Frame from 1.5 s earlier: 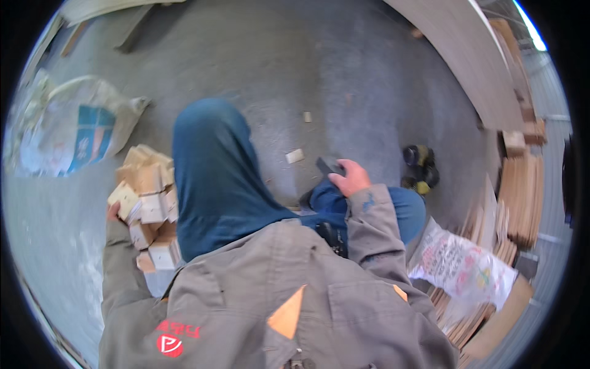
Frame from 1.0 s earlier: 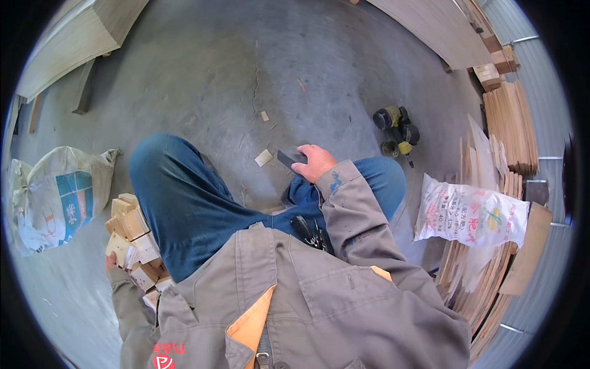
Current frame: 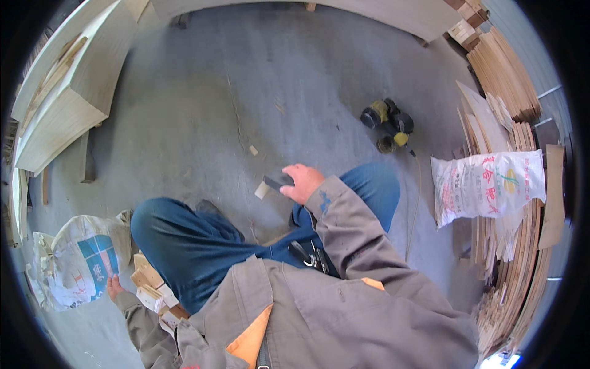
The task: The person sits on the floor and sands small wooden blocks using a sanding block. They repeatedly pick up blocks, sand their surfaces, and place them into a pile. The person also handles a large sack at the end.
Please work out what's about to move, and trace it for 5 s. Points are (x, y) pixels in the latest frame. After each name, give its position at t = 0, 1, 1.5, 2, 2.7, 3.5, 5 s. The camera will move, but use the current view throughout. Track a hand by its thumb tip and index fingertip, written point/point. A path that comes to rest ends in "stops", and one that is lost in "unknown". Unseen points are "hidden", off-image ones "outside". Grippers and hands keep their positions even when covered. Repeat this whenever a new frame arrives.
dark sanding block: (277, 184) (282, 185) (290, 180) (292, 180) (301, 181) (297, 178) (293, 184)
white woven sack with teal panel: (81, 261) (81, 261) (81, 261) (81, 261) (82, 267) (86, 260) (89, 248)
left hand: (112, 275)/(107, 275) (217, 191)/(207, 171) (145, 178)/(121, 168) (72, 308)/(76, 327) (49, 291)/(56, 283) (41, 256)/(47, 258) (62, 251)/(62, 251)
right hand: (283, 190)/(284, 171) (288, 190)/(290, 171) (296, 186)/(297, 167) (299, 185)/(298, 167) (309, 185)/(310, 168) (309, 187)/(311, 170) (299, 194)/(301, 176)

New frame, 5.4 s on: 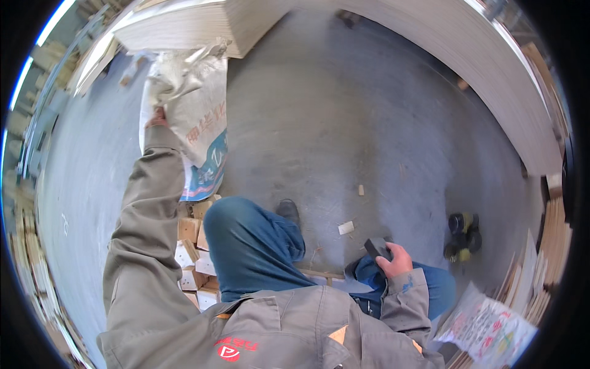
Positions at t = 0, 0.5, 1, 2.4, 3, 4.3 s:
white woven sack with teal panel: (195, 125) (283, 140) (320, 169) (311, 173) (357, 175) (334, 170)
left hand: (172, 106)/(173, 103) (331, 169)/(331, 169) (347, 165)/(341, 149) (239, 145)/(239, 151) (367, 146)/(361, 158) (364, 162)/(357, 162)
right hand: (380, 259)/(389, 245) (376, 260)/(385, 241) (384, 256)/(393, 239) (430, 295)/(436, 294) (391, 285)/(401, 286) (454, 204)/(468, 185)

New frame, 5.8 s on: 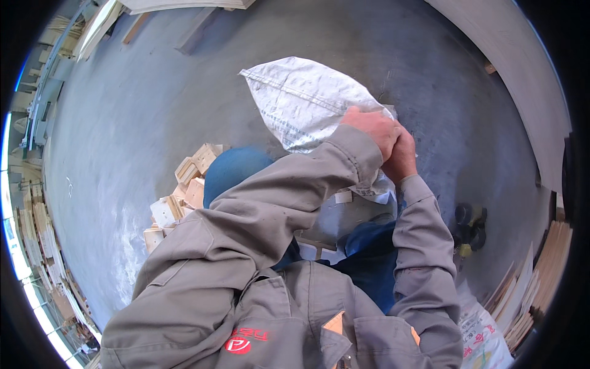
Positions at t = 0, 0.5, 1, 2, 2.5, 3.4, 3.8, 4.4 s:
white woven sack with teal panel: (309, 111) (339, 117) (346, 118) (457, 154) (433, 131) (423, 112) (443, 118) (476, 142)
left hand: (393, 138)/(388, 140) (245, 68)/(228, 79) (253, 64)/(259, 66) outside outside (335, 20)/(351, 21) (369, 26)/(370, 18) (393, 8)/(395, 2)
right hand: (374, 130)/(376, 124) (399, 140)/(404, 133) (407, 149)/(412, 143) (534, 207)/(538, 201) (510, 176)/(514, 175) (443, 165)/(453, 150) (487, 162)/(486, 157) (517, 199)/(520, 194)

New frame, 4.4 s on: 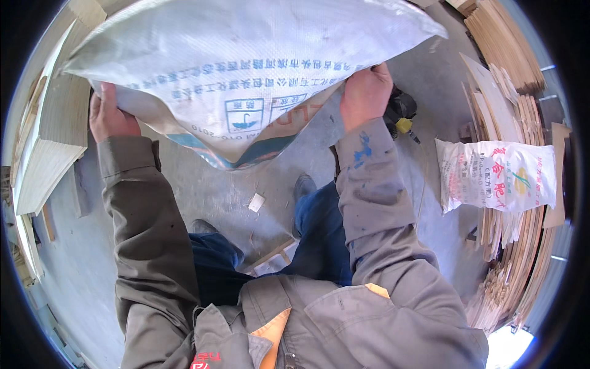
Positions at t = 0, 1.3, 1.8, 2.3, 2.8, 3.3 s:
white woven sack with teal panel: (244, 76) (261, 74) (229, 66) (228, 78) (247, 73) (254, 98)
left hand: (108, 86)/(110, 77) (152, 83)/(155, 79) (134, 89)/(137, 79) (116, 101)/(119, 87) (90, 91)/(101, 74) (135, 81)/(141, 81)
right hand: (357, 51)/(356, 44) (336, 66)/(336, 70) (336, 27)/(338, 37) (333, 61)/(329, 66) (374, 51)/(368, 44) (369, 58)/(368, 68)

